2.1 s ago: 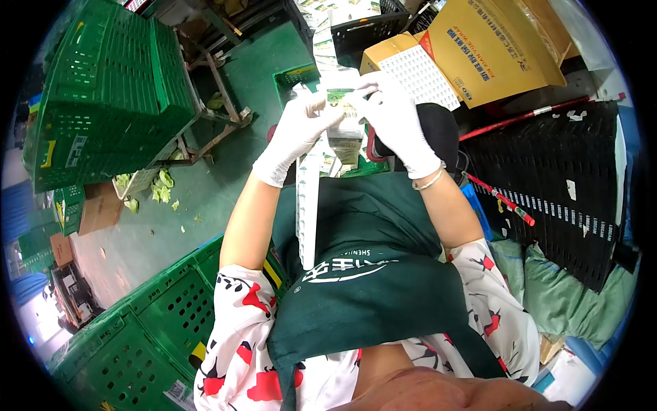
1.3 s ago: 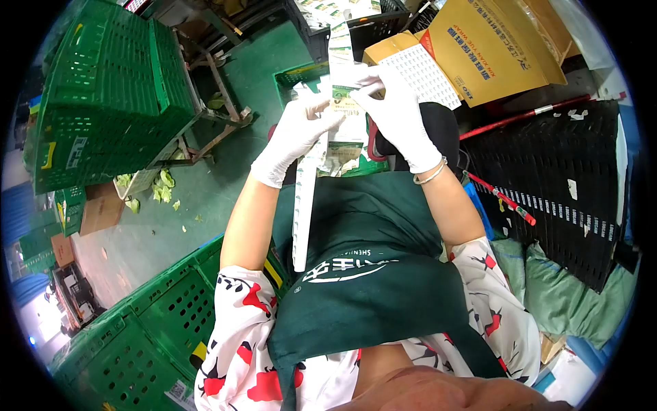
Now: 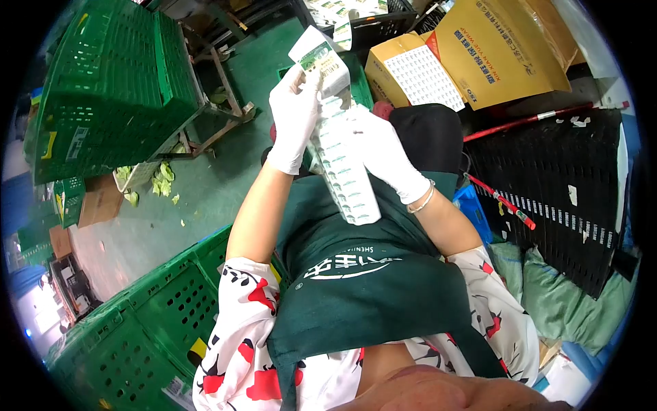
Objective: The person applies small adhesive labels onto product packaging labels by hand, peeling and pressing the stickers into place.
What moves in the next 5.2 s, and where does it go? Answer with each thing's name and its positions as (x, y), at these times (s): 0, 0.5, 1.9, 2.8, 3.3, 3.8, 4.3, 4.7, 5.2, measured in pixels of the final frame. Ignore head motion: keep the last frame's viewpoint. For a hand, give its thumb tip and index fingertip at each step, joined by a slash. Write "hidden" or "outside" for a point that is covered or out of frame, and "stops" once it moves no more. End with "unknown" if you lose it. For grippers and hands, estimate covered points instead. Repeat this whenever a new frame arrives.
long strip of green and white product labels: (323, 64) (324, 64) (340, 99) (272, 59) (270, 49) (266, 38) (262, 45) (345, 101) (348, 97)
white sheet of small green stickers: (342, 164) (338, 165) (303, 191) (331, 127) (347, 126) (336, 128) (325, 125) (270, 206) (295, 199)
left hand: (321, 73)/(320, 65) (322, 76)/(323, 67) (334, 92)/(340, 83) (269, 68)/(272, 61) (266, 59)/(263, 47) (267, 53)/(263, 43) (263, 56)/(261, 48) (333, 113)/(341, 89) (337, 103)/(341, 91)
right hand: (336, 139)/(336, 126) (352, 106)/(351, 96) (368, 114)/(363, 91) (359, 156)/(364, 130) (387, 125)/(388, 118) (379, 115)/(375, 84) (396, 128)/(387, 104) (379, 100)/(368, 110) (379, 109)/(374, 125)

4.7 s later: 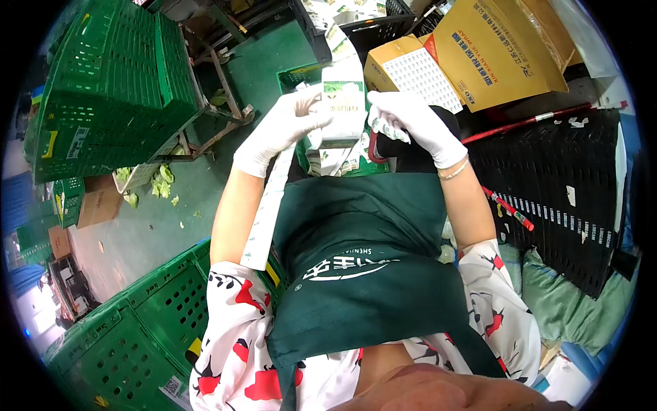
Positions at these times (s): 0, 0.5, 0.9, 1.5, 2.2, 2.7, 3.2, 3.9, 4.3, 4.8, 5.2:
long strip of green and white product labels: (343, 103) (346, 98) (353, 101) (353, 100) (348, 97) (349, 100) (355, 102) (298, 64) (313, 62) (304, 67) (346, 109)
white sheet of small green stickers: (269, 206) (293, 199) (304, 207) (313, 204) (315, 202) (305, 203) (312, 207) (334, 159) (337, 159) (323, 166) (283, 213)
left hand: (332, 114)/(339, 91) (335, 104)/(340, 93) (342, 119)/(346, 102) (344, 116)/(347, 106) (344, 108)/(348, 102) (340, 109)/(346, 102) (351, 120)/(356, 108) (296, 70)/(296, 62) (312, 71)/(306, 59) (301, 71)/(299, 60) (340, 123)/(348, 109)
right hand: (376, 101)/(366, 112) (377, 110)/(371, 126) (362, 97)/(372, 96) (374, 97)/(378, 87) (380, 101)/(384, 86) (361, 113)/(363, 111) (365, 98)/(366, 77) (354, 161)/(350, 148) (343, 133)/(334, 110) (373, 126)/(357, 120) (363, 117)/(354, 120)

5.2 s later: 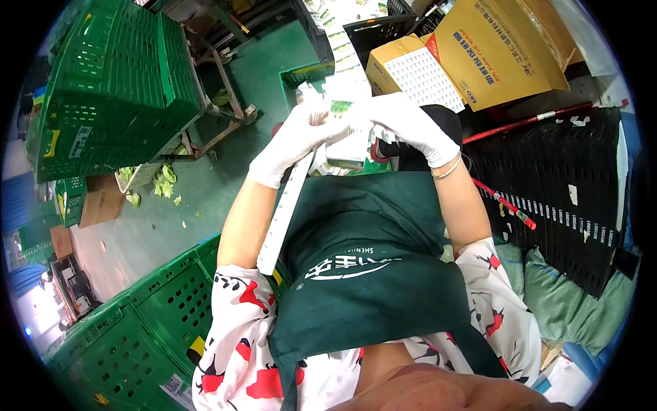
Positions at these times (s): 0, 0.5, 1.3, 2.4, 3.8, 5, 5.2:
long strip of green and white product labels: (347, 108) (342, 99) (343, 102) (334, 99) (331, 68) (347, 90) (345, 92)
white sheet of small green stickers: (284, 211) (313, 195) (311, 202) (298, 195) (343, 169) (323, 192) (315, 193)
left hand: (342, 122)/(349, 108) (345, 109)/(347, 104) (348, 117)/(350, 101) (329, 98)/(335, 91) (323, 74)/(326, 64) (345, 101)/(350, 95) (340, 100)/(346, 93)
right hand: (364, 115)/(355, 118) (368, 97)/(364, 98) (355, 98)/(363, 83) (349, 123)/(351, 122) (343, 116)/(342, 106) (365, 85)/(381, 56) (353, 97)/(374, 59)

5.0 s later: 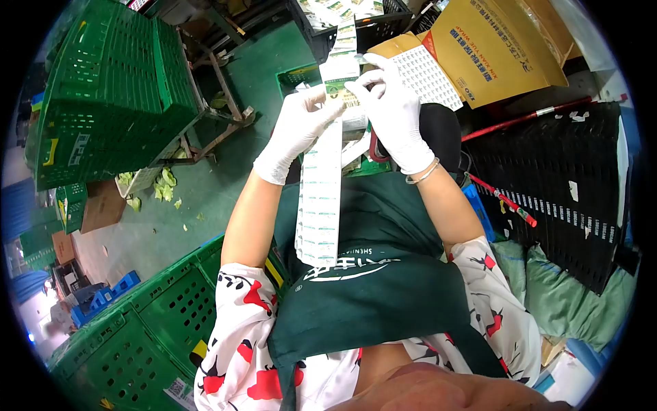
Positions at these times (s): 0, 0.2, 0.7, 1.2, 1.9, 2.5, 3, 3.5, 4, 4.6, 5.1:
long strip of green and white product labels: (342, 92) (340, 94) (349, 96) (276, 61) (274, 59) (273, 50) (294, 70) (339, 108) (346, 99) (336, 94) (339, 98)
white sheet of small green stickers: (320, 195) (312, 197) (313, 199) (329, 138) (339, 142) (334, 138) (307, 187) (289, 209) (312, 213) (312, 213) (300, 213)
left hand: (340, 104)/(345, 97) (335, 102)/(341, 96) (344, 109)/(349, 96) (280, 73)/(280, 65) (264, 66)/(263, 55) (268, 61)/(261, 49) (285, 76)/(289, 67) (325, 105)/(332, 99) (339, 110)/(344, 101) stops
right hand: (359, 87)/(375, 56) (348, 100)/(368, 60) (363, 88)/(366, 87) (360, 152)/(360, 135) (376, 129)/(377, 121) (373, 126)/(353, 105) (405, 111)/(389, 108) (351, 126)/(359, 142) (357, 93)/(361, 90) (372, 98)/(370, 94) (352, 113)/(358, 113)

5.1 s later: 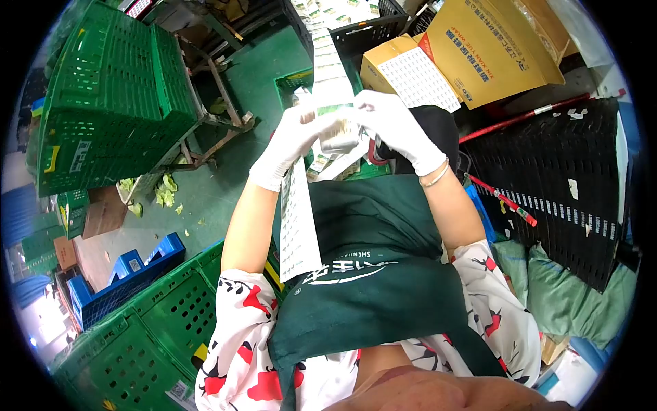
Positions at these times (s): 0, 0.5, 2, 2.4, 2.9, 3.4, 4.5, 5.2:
long strip of green and white product labels: (335, 103) (342, 108) (293, 72) (299, 67) (301, 73) (341, 110) (326, 107) (325, 102)
white sheet of small green stickers: (298, 218) (314, 216) (329, 166) (335, 164) (326, 169) (276, 218) (300, 204) (294, 201)
left hand: (332, 117)/(336, 104) (347, 126)/(349, 110) (288, 79)/(287, 71) (296, 78)/(291, 68) (292, 78)/(290, 75) (331, 119)/(337, 100) (325, 106)/(330, 97) (320, 103)/(325, 93)
right hand: (347, 118)/(353, 118) (350, 98)/(356, 81) (342, 158)/(336, 141) (333, 141)/(324, 112) (336, 159)/(319, 135) (353, 110)/(347, 114) (356, 117)/(354, 113) (351, 119)/(353, 113)

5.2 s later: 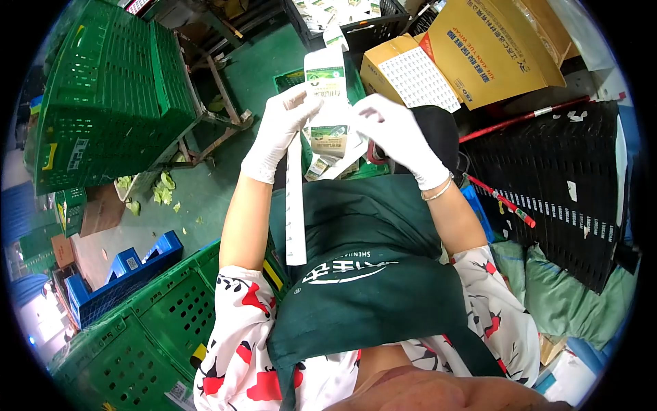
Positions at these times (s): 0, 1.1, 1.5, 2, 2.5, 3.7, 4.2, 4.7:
long strip of green and white product labels: (327, 101) (337, 99) (322, 83) (311, 68) (325, 84) (336, 102) (344, 98) (276, 69)
white sheet of small green stickers: (295, 200) (307, 209) (320, 191) (331, 168) (313, 187) (297, 198) (307, 203) (325, 143)
left hand: (322, 102)/(327, 92) (340, 115)/(344, 104) (325, 94)/(327, 81) (305, 78)/(307, 70) (317, 85)/(322, 73) (330, 100)/(338, 95) (335, 112)/(340, 99) (267, 80)/(272, 74)
right hand: (354, 118)/(355, 112) (352, 100)/(352, 80) (342, 130)/(348, 115) (330, 136)/(330, 119) (364, 79)/(372, 60) (364, 112)/(358, 94) (366, 93)/(374, 91) (368, 153)/(368, 140)

